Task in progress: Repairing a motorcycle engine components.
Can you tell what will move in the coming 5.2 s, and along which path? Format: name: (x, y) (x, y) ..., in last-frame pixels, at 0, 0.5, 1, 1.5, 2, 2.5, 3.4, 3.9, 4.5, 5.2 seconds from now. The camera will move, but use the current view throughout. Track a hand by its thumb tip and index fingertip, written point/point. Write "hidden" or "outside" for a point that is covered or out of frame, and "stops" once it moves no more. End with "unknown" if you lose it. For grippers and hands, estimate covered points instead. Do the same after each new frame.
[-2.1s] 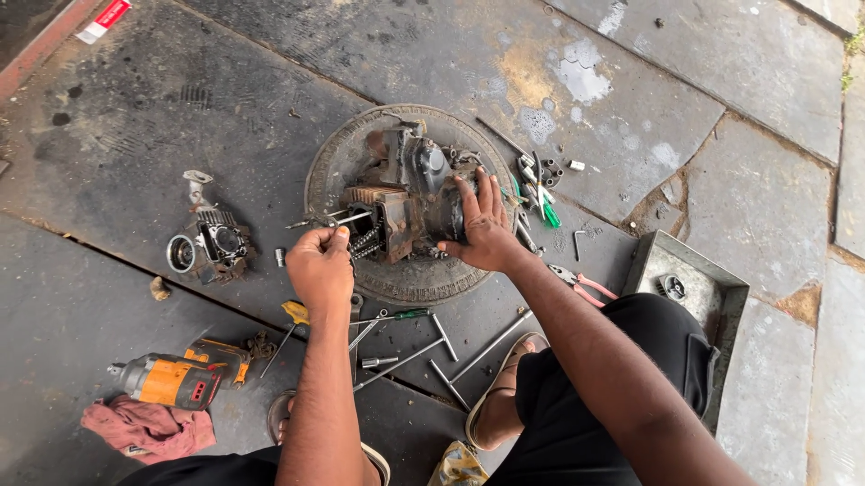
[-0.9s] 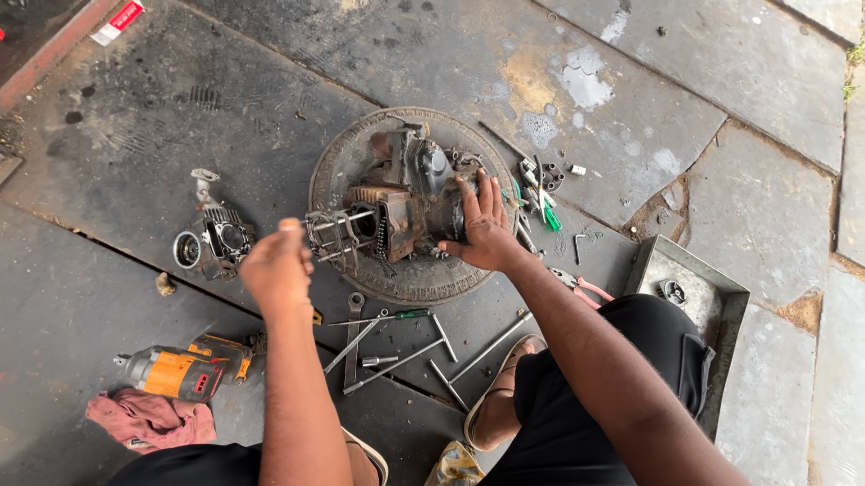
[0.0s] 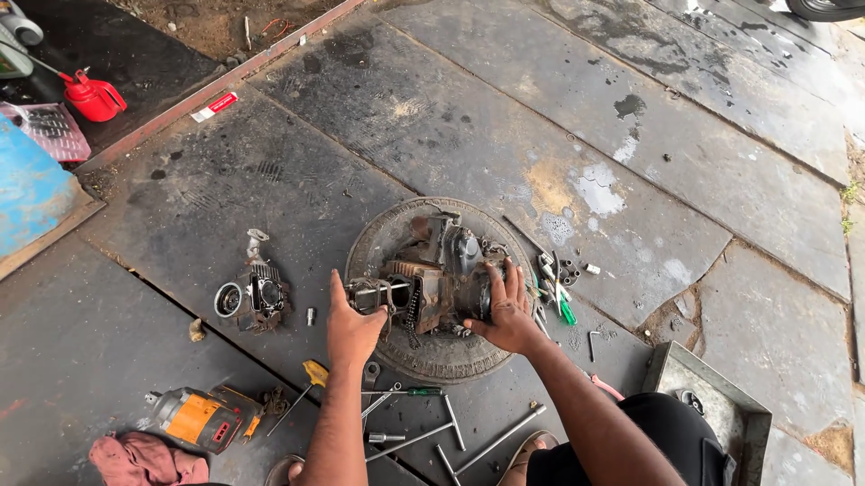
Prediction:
thin metal cylinder head gasket: (368, 296) (365, 301) (353, 305) (342, 313) (348, 291) (557, 357) (663, 481) outside outside outside
motorcycle engine block: (446, 274) (449, 283) (446, 281) (446, 280) (445, 277) (437, 290) stops
left hand: (385, 308)/(327, 271) (377, 318)/(331, 270) (367, 323)/(331, 281) (356, 323)/(329, 282) (357, 294)/(318, 270) (539, 376)/(512, 329) (501, 330)/(473, 301) (434, 359)/(417, 337) (464, 403)/(458, 364) (335, 358)/(316, 362)
right hand: (463, 325)/(489, 263) (468, 328)/(492, 265) (466, 329)/(490, 265) (465, 330)/(490, 266) (467, 327)/(488, 272) (546, 395)/(542, 385) (620, 456)/(618, 457) outside (574, 399)/(570, 397) (527, 481)/(528, 451)

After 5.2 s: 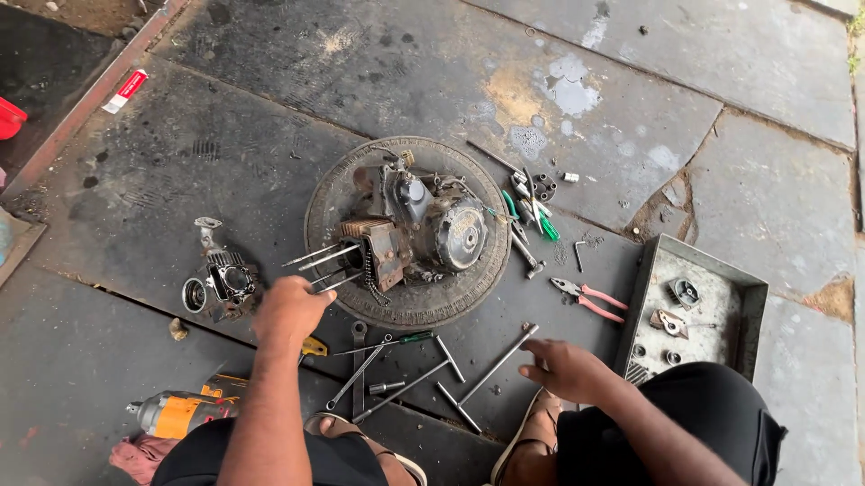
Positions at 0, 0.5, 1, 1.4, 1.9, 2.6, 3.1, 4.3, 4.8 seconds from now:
left hand: (328, 295)/(312, 301) (314, 282)/(312, 295) (323, 280)/(316, 297) (317, 278)/(314, 295) (323, 272)/(327, 289) (303, 288)/(300, 289) (273, 283)/(285, 295) (75, 437)/(68, 438) unknown
right hand: (519, 373)/(520, 349) (481, 350)/(484, 315) (479, 353)/(481, 316) (474, 356)/(476, 317) (460, 357)/(460, 317) (766, 376)/(795, 343) (669, 476)/(687, 452) (461, 397)/(446, 337) (486, 384)/(486, 333)

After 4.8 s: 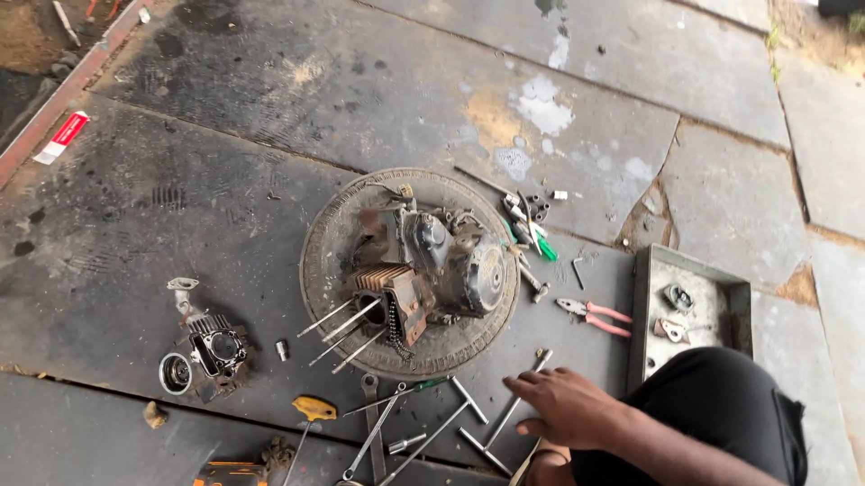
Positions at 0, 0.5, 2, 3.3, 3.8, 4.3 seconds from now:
pink cloth rag: hidden hidden (426, 448) (292, 389) (317, 372) (264, 397)
right hand: (520, 433)/(506, 375) (437, 383)/(403, 393) outside/(387, 471) (437, 481)/(402, 416) outside/(400, 421) (435, 482)/(400, 414)

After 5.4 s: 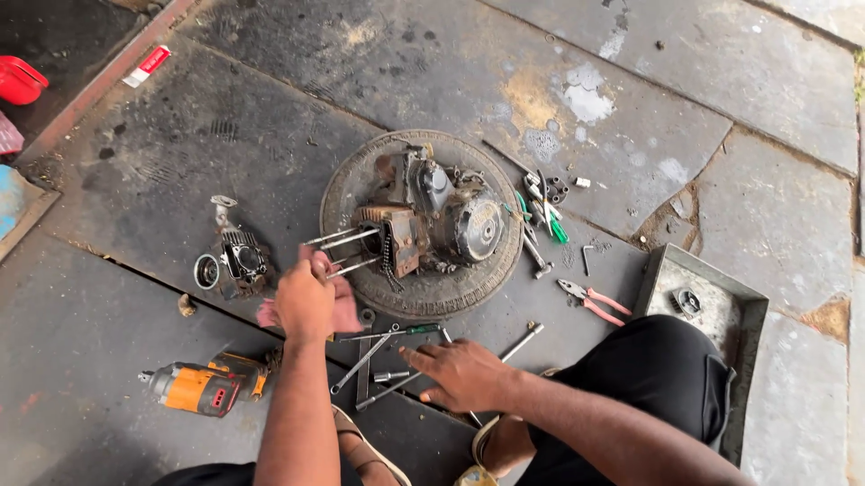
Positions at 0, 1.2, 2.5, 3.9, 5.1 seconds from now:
pink cloth rag: (322, 300) (446, 329) (437, 327) (431, 328) (427, 341)
left hand: (318, 262)/(314, 260) (357, 270)/(355, 270) (330, 283)/(322, 276) (329, 239)/(320, 231) (304, 273)/(363, 264)
right hand: (419, 401)/(402, 346) (449, 289)/(439, 302) (441, 299)/(434, 310) (431, 309)/(429, 316) (420, 315)/(411, 316)

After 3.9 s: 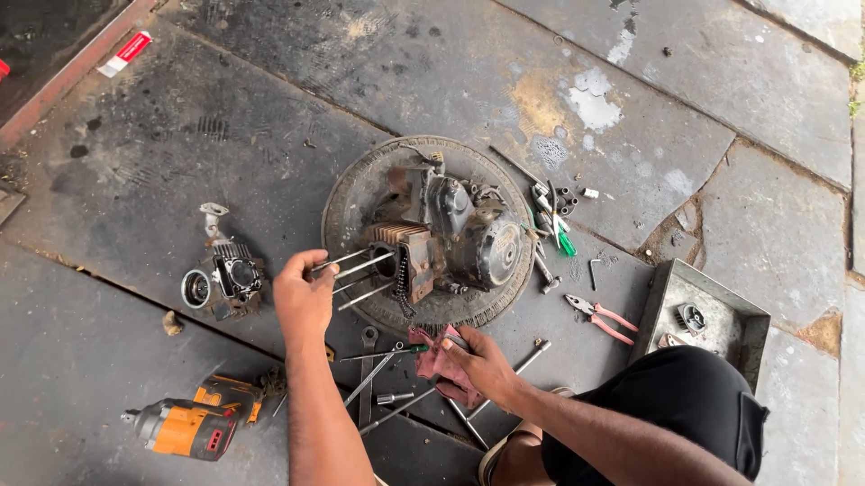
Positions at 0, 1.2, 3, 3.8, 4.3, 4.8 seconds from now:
pink cloth rag: (443, 362) (442, 379) (428, 348) (511, 329) (487, 334) (495, 336)
left hand: (337, 264)/(325, 254) (315, 312)/(381, 302) (422, 344)/(412, 348) (505, 349)/(502, 320) (366, 427)/(350, 411) outside/(475, 428)
right hand: (445, 342)/(441, 347) (436, 351)/(425, 352) (735, 361)/(736, 357) (610, 319)/(573, 281) (507, 328)/(487, 318) (513, 339)/(494, 327)

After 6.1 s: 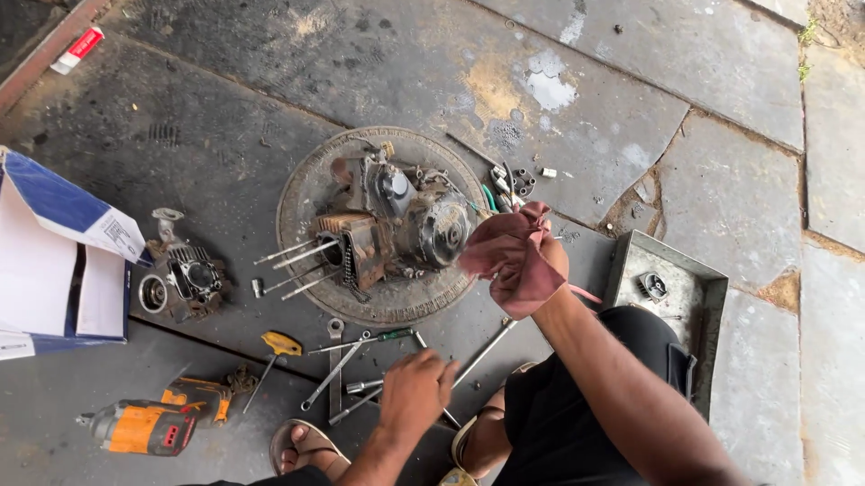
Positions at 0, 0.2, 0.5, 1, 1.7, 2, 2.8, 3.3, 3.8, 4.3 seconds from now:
pink cloth rag: (516, 257) (487, 279) (458, 359) (449, 223) (463, 218) (459, 222) (460, 220) (460, 220) (461, 214) (454, 210)
yellow T-handle hex wrench: (280, 348) (280, 348) (280, 348) (280, 348) (301, 350) (318, 303) (340, 289) (334, 285) (337, 295) (327, 289)
motorcycle engine block: (395, 220) (395, 220) (395, 220) (370, 223) (387, 220) (392, 222) (390, 225) (388, 225) (389, 227) (380, 226)
left hand: (451, 363)/(439, 360) (422, 373)/(400, 349) (443, 333)/(448, 317) (341, 374)/(342, 372) (291, 360)/(291, 354) (315, 326)/(312, 307) (323, 306)/(320, 280) (323, 303)/(317, 273) (340, 298)/(328, 287) (333, 300)/(322, 291)
right hand: (526, 213)/(516, 225) (500, 230)/(468, 225) (443, 317)/(431, 335) (439, 238)/(443, 223) (444, 242)/(449, 225) (442, 244)/(447, 228) (443, 245)/(449, 226) (444, 245)/(449, 228) (443, 216)/(457, 193) (428, 204)/(447, 191)

